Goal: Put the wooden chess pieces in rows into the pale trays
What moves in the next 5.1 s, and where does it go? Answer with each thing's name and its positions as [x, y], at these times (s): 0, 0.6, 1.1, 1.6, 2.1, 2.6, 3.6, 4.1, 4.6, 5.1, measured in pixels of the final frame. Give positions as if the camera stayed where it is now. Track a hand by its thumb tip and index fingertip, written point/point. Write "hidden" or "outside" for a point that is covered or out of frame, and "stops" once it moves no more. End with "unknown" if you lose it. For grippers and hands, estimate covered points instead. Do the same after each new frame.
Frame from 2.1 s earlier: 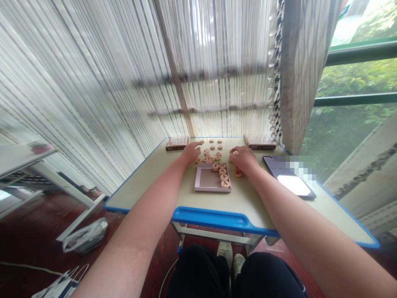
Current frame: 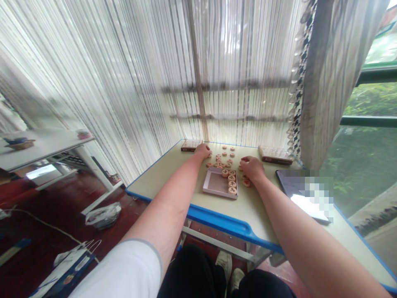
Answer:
round wooden chess piece: [208, 149] [208, 156] [215, 160] [215, 161] [216, 169] [213, 170] [218, 176] [218, 177] [221, 179] [223, 178]
left hand: [211, 154]/[210, 152] [211, 156]/[208, 152] [217, 160]/[216, 154] [217, 162]/[217, 159] [216, 170]/[217, 168] [214, 173]/[215, 169] [219, 181]/[218, 176] [219, 182]/[219, 177] [222, 184]/[222, 180] [222, 182]/[224, 180]

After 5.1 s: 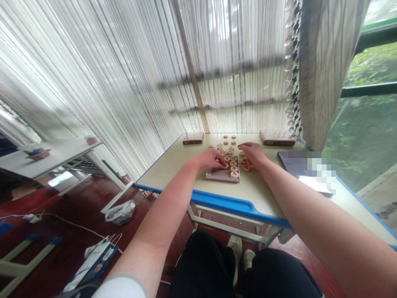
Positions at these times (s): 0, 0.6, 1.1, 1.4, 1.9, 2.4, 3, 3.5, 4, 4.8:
round wooden chess piece: hidden [242, 154] [242, 154] [242, 154] [242, 154] [242, 156] [242, 158] [240, 159] [228, 165] [227, 166]
left hand: [224, 168]/[226, 166] [226, 167]/[227, 165] [227, 167]/[227, 164] [220, 152]/[221, 151] [216, 154]/[219, 155] [213, 151]/[215, 153] [215, 152]/[217, 150] [218, 158]/[222, 157] stops
right hand: [238, 146]/[238, 147] [238, 146]/[238, 148] [238, 146]/[238, 147] [238, 146]/[238, 147] [242, 151]/[246, 154] [243, 163]/[241, 161] [242, 161]/[240, 158] [242, 161]/[238, 156] [229, 165]/[224, 161] [229, 166]/[226, 166]

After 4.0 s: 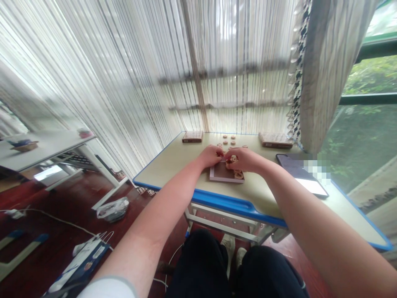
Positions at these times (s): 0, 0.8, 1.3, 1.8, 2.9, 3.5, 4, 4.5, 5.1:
round wooden chess piece: hidden hidden hidden hidden [214, 147] [221, 155] [219, 157] [221, 160] [225, 169]
left hand: [222, 158]/[224, 158] [221, 158]/[224, 157] [218, 148]/[222, 150] unknown
right hand: [230, 165]/[225, 161] [230, 166]/[227, 166] [230, 166]/[227, 165] [229, 166]/[227, 165] [233, 156]/[228, 152] [234, 155]/[230, 149] stops

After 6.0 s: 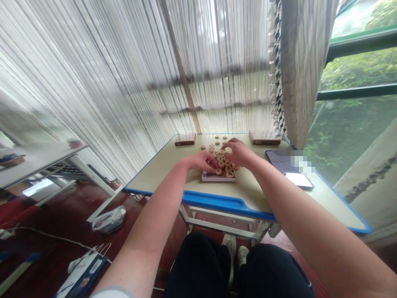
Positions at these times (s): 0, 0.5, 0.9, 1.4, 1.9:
left hand: [215, 173]/[216, 170] [218, 173]/[216, 169] [219, 173]/[216, 169] [218, 174]/[216, 169] [219, 169]/[219, 157]
right hand: [225, 154]/[221, 149] [225, 154]/[222, 150] [226, 154]/[223, 150] [224, 149]/[224, 153] [234, 154]/[232, 152]

